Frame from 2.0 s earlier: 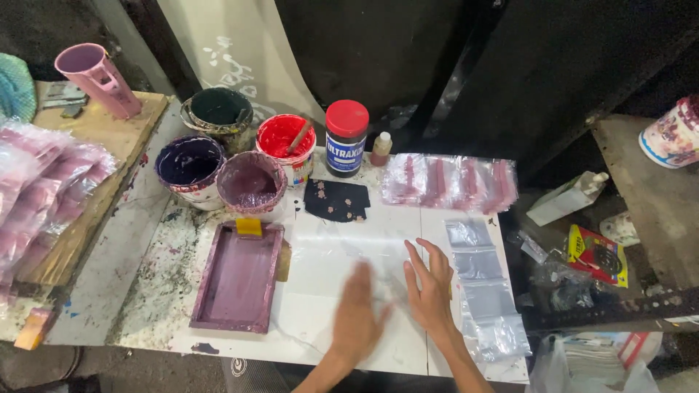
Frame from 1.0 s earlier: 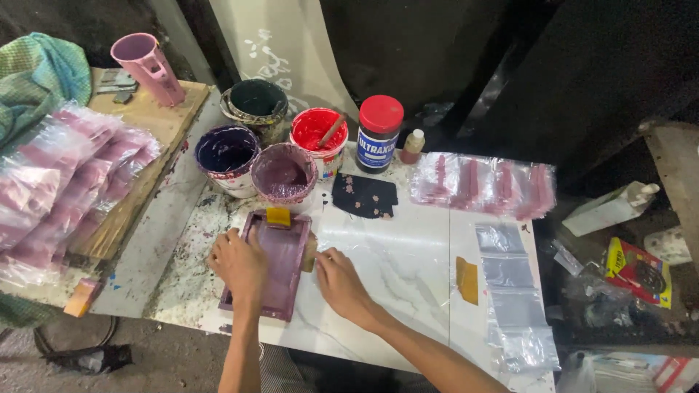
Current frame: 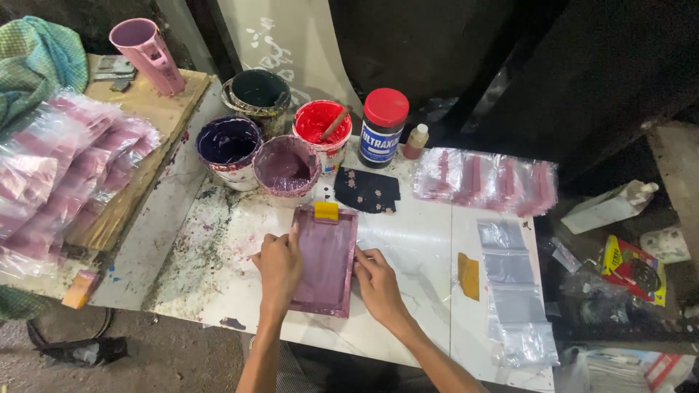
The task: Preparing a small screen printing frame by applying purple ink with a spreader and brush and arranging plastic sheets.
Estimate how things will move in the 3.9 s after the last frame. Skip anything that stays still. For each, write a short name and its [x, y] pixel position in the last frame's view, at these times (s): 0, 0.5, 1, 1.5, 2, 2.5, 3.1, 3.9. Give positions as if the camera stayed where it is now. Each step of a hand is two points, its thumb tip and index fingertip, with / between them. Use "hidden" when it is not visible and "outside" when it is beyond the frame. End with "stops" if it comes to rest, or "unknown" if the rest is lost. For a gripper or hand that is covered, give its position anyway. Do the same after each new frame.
left hand: [294, 228]/[300, 247] [305, 227]/[308, 240] [293, 228]/[294, 232] [295, 232]/[296, 245] [296, 233]/[296, 245] [297, 233]/[299, 252] [295, 235]/[295, 252] [304, 211]/[261, 188]
right hand: [358, 263]/[352, 245] [364, 263]/[360, 246] [373, 262]/[369, 246] [369, 267]/[360, 252] [368, 270]/[359, 253] [373, 276]/[362, 263] [364, 280]/[356, 264] [371, 268]/[365, 251]

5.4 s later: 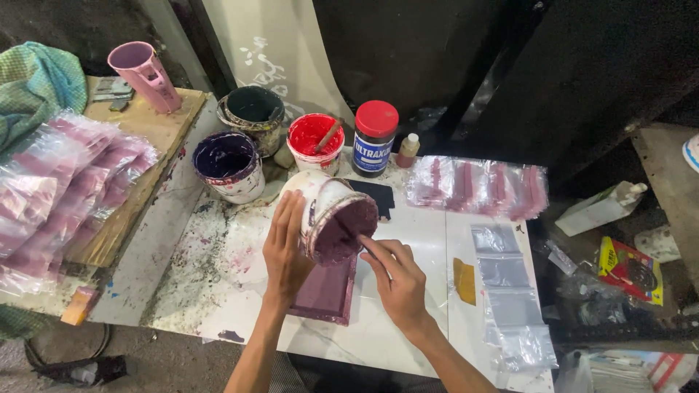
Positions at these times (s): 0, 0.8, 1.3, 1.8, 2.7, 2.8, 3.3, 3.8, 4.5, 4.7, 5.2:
white tub of mauve ink: [329, 216] [336, 220] [338, 222] [338, 223] [325, 221] [318, 218] [278, 221] [264, 226] [269, 223] stops
mauve ink-coated stick: [352, 231] [355, 249] [364, 252] [367, 251] [358, 242] [358, 235] [359, 231] [355, 241] stops
left hand: [335, 230]/[302, 200] [328, 230]/[308, 205] [336, 233]/[313, 207] [329, 232]/[315, 208] [320, 228]/[301, 204] [321, 232]/[291, 203] [278, 236]/[249, 211] [276, 237]/[235, 215] stops
right hand: [363, 255]/[364, 237] [373, 268]/[371, 257] [385, 268]/[379, 256] [386, 268]/[381, 255] [395, 249]/[383, 247] [401, 246]/[388, 242] [402, 238]/[391, 236] [392, 247]/[383, 243] [387, 252]/[376, 247] [390, 252]/[377, 248] [395, 254]/[380, 249]

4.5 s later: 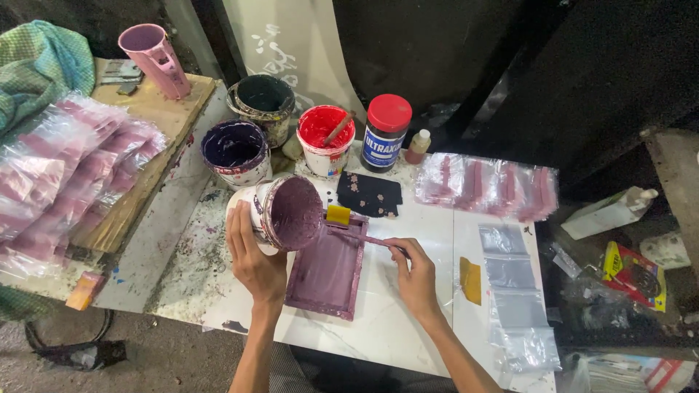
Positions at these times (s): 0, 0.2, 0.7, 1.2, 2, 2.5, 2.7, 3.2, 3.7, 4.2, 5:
white tub of mauve ink: [277, 215] [280, 214] [280, 215] [280, 215] [279, 216] [282, 216] [282, 215] [283, 215] [283, 215] [285, 215] [311, 217]
mauve ink-coated stick: [364, 238] [365, 238] [365, 240] [366, 237] [365, 238] [366, 238] [366, 237] [366, 241] [365, 239] [371, 232] [334, 227]
left hand: [284, 226]/[248, 203] [287, 228]/[249, 204] [289, 228]/[250, 204] [289, 227]/[246, 206] [288, 233]/[249, 205] [294, 228]/[250, 206] [290, 230]/[250, 206] [301, 229]/[252, 205] [295, 228]/[251, 205] [289, 231]/[253, 204] [303, 237]/[280, 201]
right hand: [395, 248]/[384, 243] [399, 249]/[386, 244] [404, 251]/[389, 245] [399, 257]/[390, 243] [401, 247]/[385, 243] [399, 256]/[390, 245] [397, 257]/[389, 244] [396, 259]/[387, 246] [395, 256]/[389, 243] [404, 251]/[397, 240] [349, 243]/[342, 227]

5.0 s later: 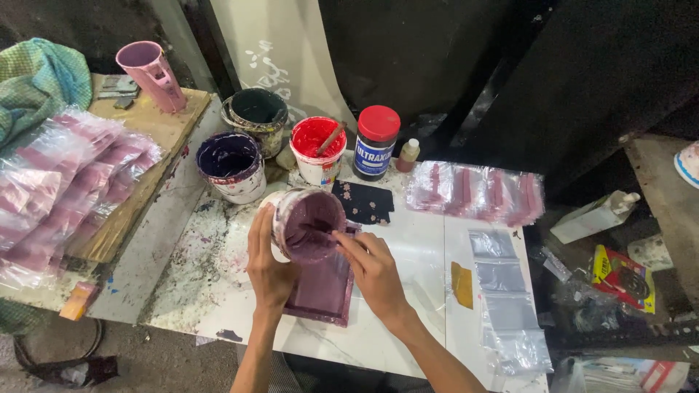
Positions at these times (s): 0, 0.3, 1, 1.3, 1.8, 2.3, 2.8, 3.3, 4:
yellow squeegee: [331, 222] [331, 222] [331, 222] [331, 222] [331, 222] [331, 222] [330, 221] [324, 238] [324, 250]
white tub of mauve ink: [304, 225] [273, 211] [280, 185] stops
left hand: [296, 244]/[272, 209] [298, 231]/[247, 203] [305, 204]/[253, 181] [305, 203]/[253, 182] [304, 198]/[251, 182] [293, 232]/[268, 219] [297, 325]/[295, 245] [298, 326]/[296, 244] [299, 325]/[296, 253]
right hand: [340, 248]/[333, 233] [369, 255]/[381, 225] [382, 267]/[388, 242] [381, 268]/[386, 243] [376, 270]/[380, 246] [356, 234]/[352, 216] [333, 224]/[334, 212] [327, 247]/[322, 235] [336, 260]/[323, 254]

